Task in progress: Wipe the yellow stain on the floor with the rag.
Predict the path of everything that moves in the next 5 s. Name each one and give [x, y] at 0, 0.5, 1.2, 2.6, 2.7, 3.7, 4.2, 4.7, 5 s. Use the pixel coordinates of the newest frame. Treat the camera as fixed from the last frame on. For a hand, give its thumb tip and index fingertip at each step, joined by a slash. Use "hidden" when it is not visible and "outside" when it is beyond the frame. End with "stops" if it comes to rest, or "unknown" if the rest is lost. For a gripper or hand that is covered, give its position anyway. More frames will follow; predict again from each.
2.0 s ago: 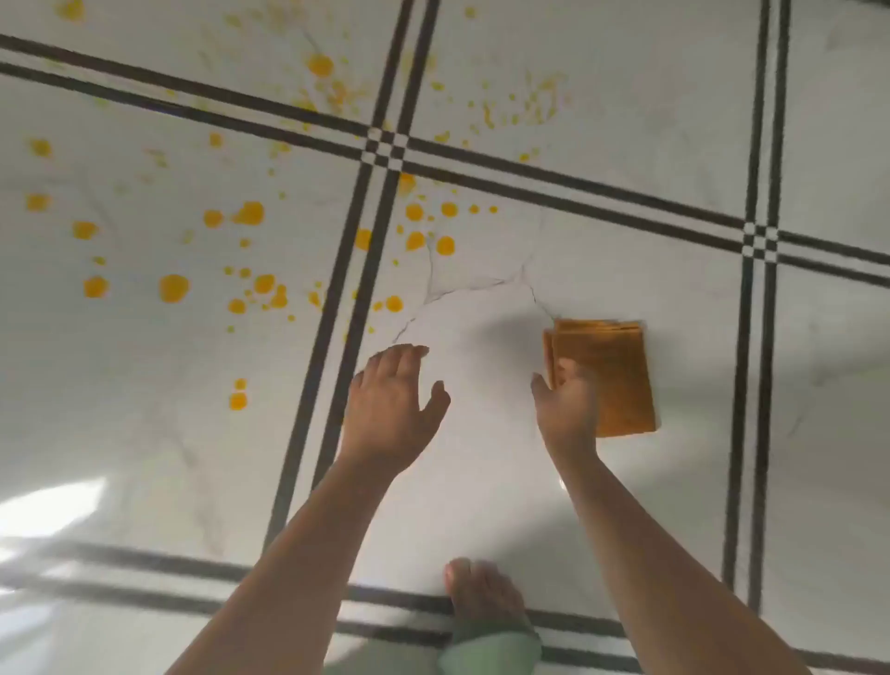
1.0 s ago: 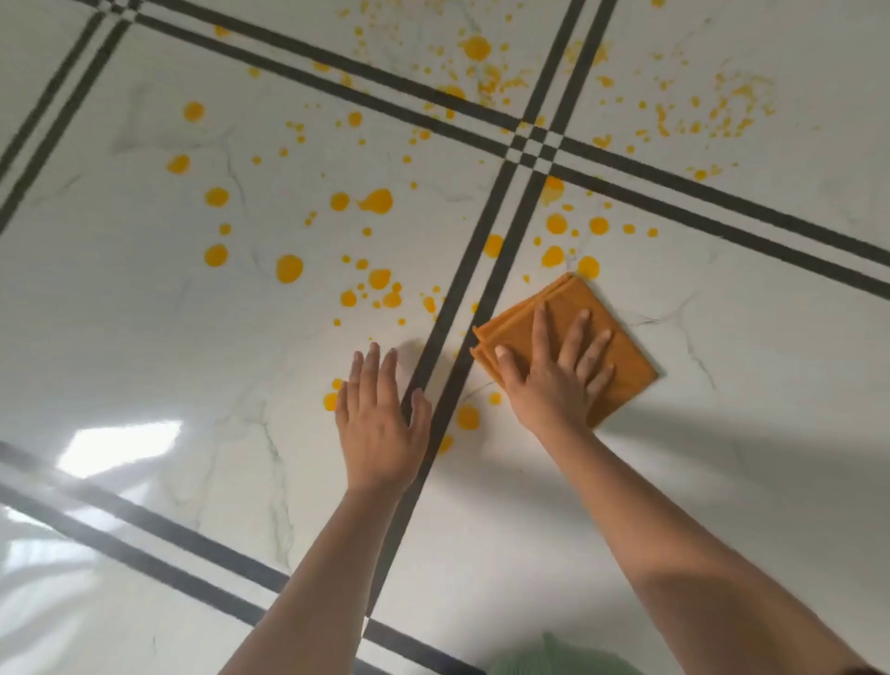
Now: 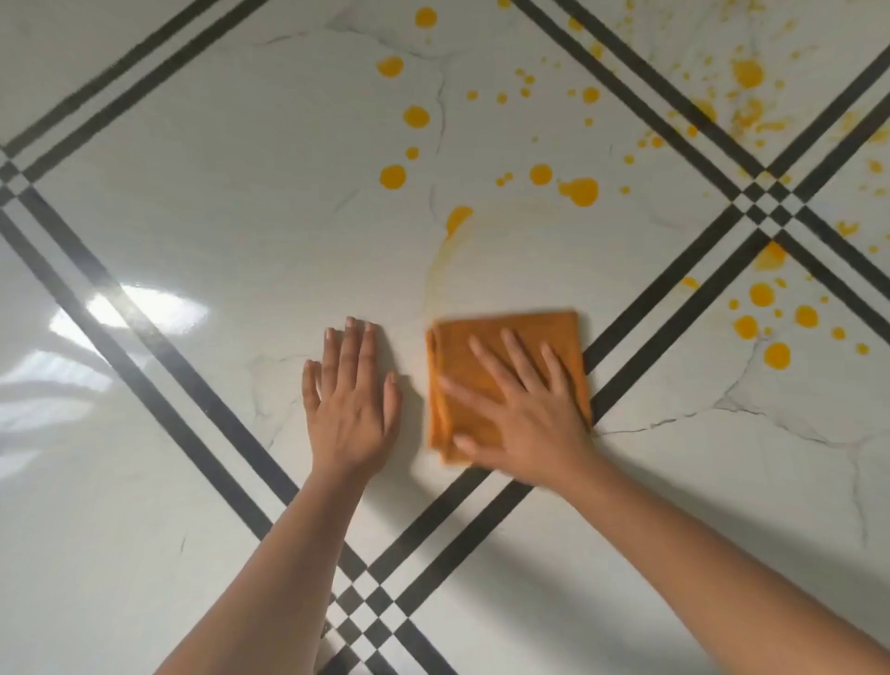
folded orange rag: [508, 385] [511, 321] [485, 352] [794, 409] [822, 346] [844, 358] [821, 252] outside outside
left hand: [391, 372]/[363, 321] [366, 399]/[343, 346] [348, 398]/[323, 342] [629, 363]/[612, 299] [652, 356]/[633, 294] [883, 332]/[808, 283] [857, 297]/[852, 228] outside outside
right hand: [457, 431]/[444, 367] [454, 356]/[452, 293] [440, 392]/[429, 329] [708, 416]/[719, 360] [732, 336]/[764, 290] outside outside outside outside

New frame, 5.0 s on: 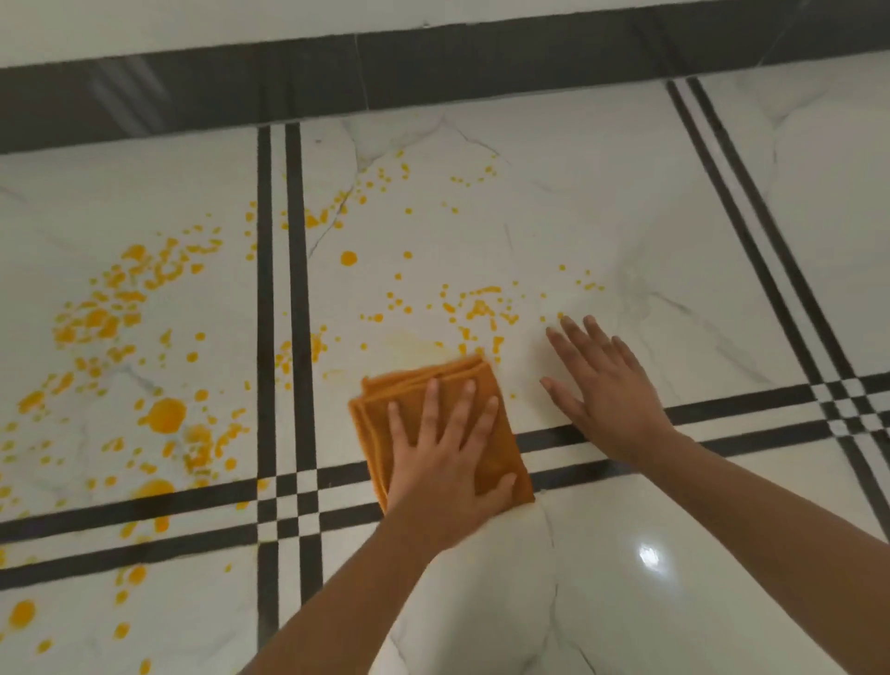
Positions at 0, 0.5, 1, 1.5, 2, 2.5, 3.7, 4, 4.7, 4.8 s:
folded orange rag: [441, 440] [472, 310] [572, 323] [554, 273] [545, 366] [457, 363] [352, 375] [355, 284] [438, 144] [476, 155]
left hand: [511, 477]/[488, 400] [538, 324]/[511, 263] [625, 358]/[627, 295] [606, 309]/[598, 248] [603, 408]/[603, 339] [521, 396]/[503, 324] [246, 371]/[209, 325] [270, 309]/[234, 270] [362, 204]/[333, 175] [368, 197]/[339, 168]
right hand: [546, 374]/[549, 329] [625, 340]/[632, 297] [678, 337]/[697, 295] [677, 335]/[698, 293] [656, 355]/[664, 314] [585, 396]/[589, 351] [293, 399]/[303, 337] [303, 303]/[300, 254] [401, 148]/[400, 116] [428, 161]/[437, 127]

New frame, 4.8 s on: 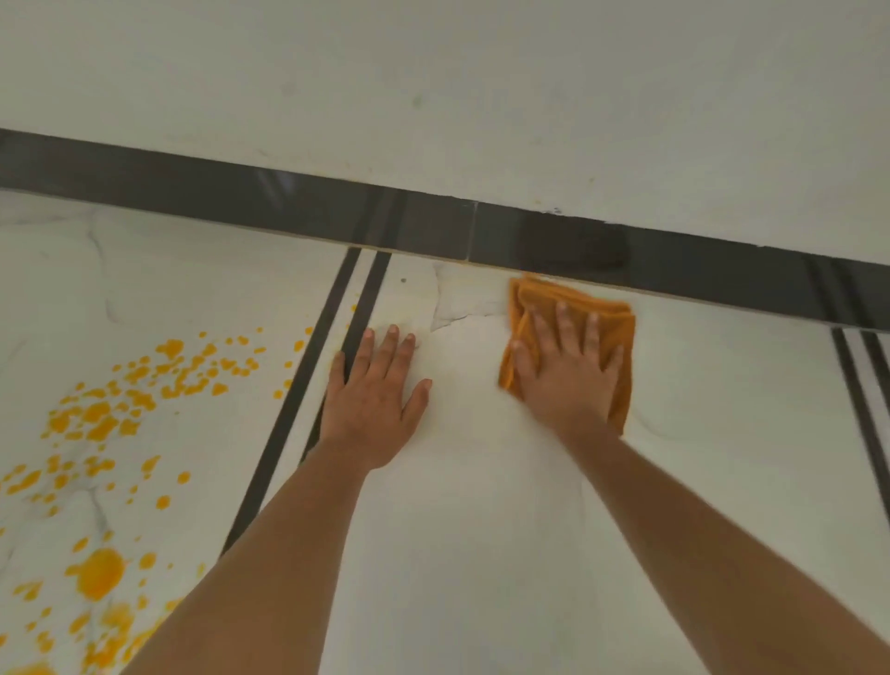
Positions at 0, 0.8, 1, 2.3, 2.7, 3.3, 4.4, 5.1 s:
folded orange rag: [570, 353] [358, 349] [350, 321] outside outside outside outside outside
left hand: [425, 383]/[409, 324] [292, 424]/[261, 378] [275, 434]/[239, 392] outside outside outside outside outside
right hand: [512, 344]/[534, 304] [321, 375]/[304, 333] [298, 341]/[294, 300] outside outside outside outside outside

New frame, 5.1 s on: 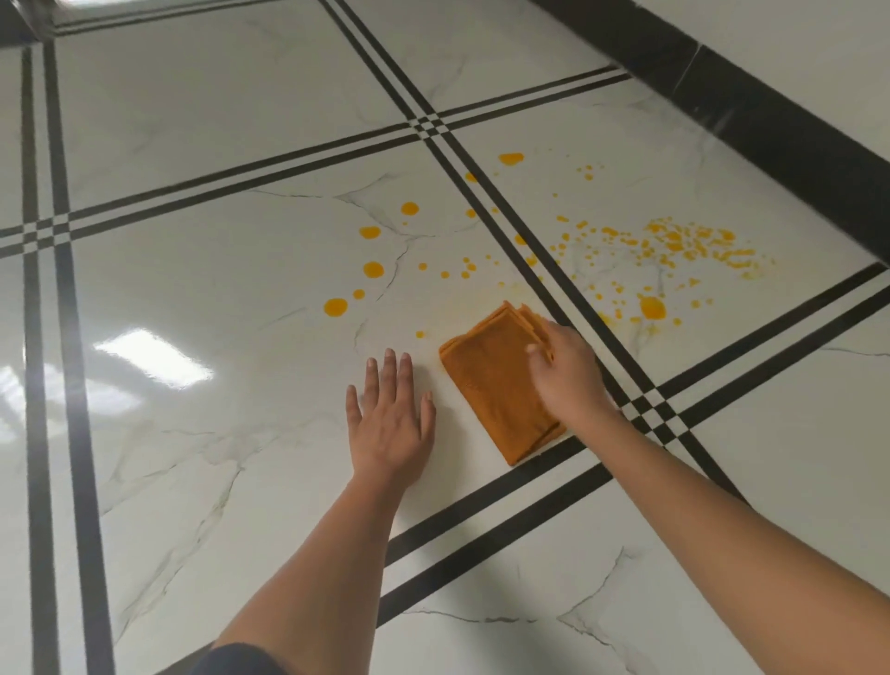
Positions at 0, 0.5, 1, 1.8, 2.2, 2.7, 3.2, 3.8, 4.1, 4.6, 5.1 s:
folded orange rag: [510, 380] [467, 340] [501, 385] [678, 337] [715, 335] [717, 336] [755, 261] [786, 248] [789, 253] [797, 296] [884, 380]
left hand: [423, 388]/[398, 346] [380, 394]/[354, 348] [439, 407]/[414, 357] [610, 338]/[593, 299] [654, 341]/[630, 301] [754, 322]/[699, 294] [797, 274]/[782, 234] [827, 268]/[819, 228] [825, 275]/[822, 236] [828, 324]/[844, 288] outside
right hand: [528, 339]/[537, 307] [427, 349]/[432, 306] [463, 421]/[449, 368] [645, 338]/[645, 303] [681, 326]/[682, 296] [839, 332]/[842, 312] [848, 341]/[868, 323] [841, 342]/[872, 347] [840, 342]/[873, 347] [859, 335]/outside outside

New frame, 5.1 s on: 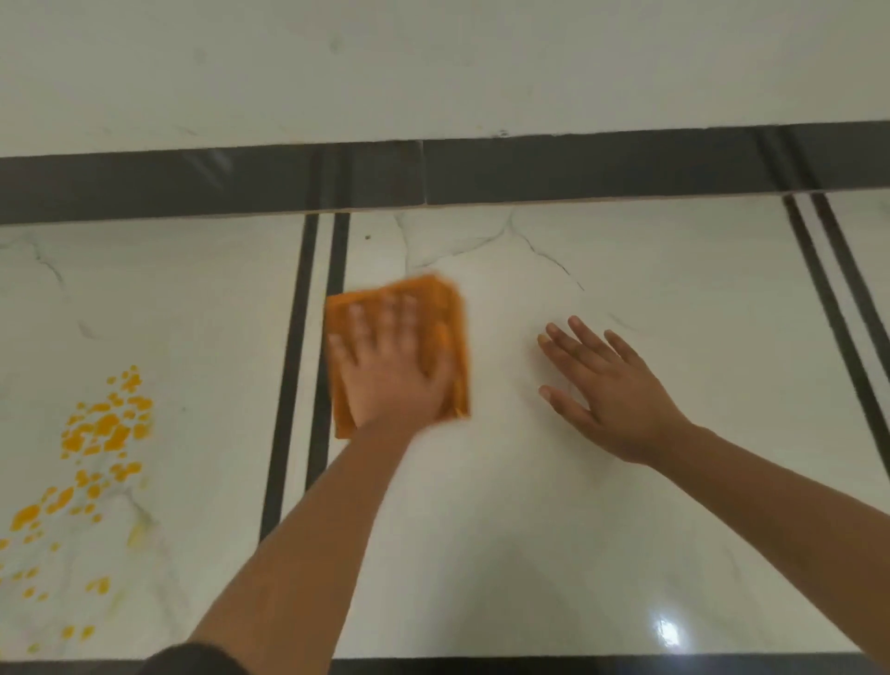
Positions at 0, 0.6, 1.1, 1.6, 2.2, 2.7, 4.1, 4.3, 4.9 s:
folded orange rag: [398, 356] [442, 432] [385, 625] outside outside outside hidden hidden hidden
left hand: [448, 343]/[409, 290] [495, 420]/[440, 369] [441, 616]/[394, 530] outside outside unknown
right hand: [548, 384]/[541, 330] [610, 468]/[599, 425] [477, 560]/[467, 477] outside outside outside unknown

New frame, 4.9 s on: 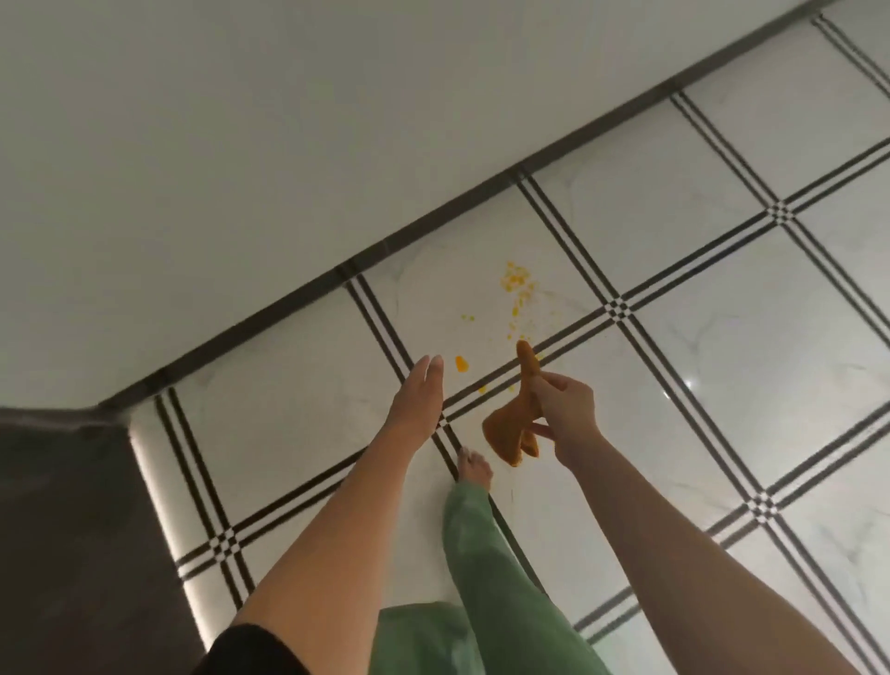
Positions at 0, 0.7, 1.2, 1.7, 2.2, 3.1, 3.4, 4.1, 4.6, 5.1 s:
folded orange rag: [513, 413] [467, 330] [473, 335] [485, 335] [500, 391] [576, 431] [592, 456] [561, 407] [551, 350] [540, 328]
left hand: [439, 358]/[433, 351] [435, 316]/[431, 300] [432, 327]/[430, 308] [443, 335]/[442, 315] [467, 363]/[469, 341] [516, 405]/[526, 387] [516, 401]/[525, 381] [505, 373]/[508, 350] [498, 337]/[498, 315] [489, 298]/[488, 275]
right hand: [530, 383]/[523, 381] [457, 321]/[471, 310] [452, 334]/[464, 314] [461, 331]/[479, 313] [477, 388]/[493, 368] [556, 413]/[582, 408] [577, 435]/[605, 434] [541, 398]/[561, 381] [528, 339]/[547, 326] [520, 329]/[528, 310]

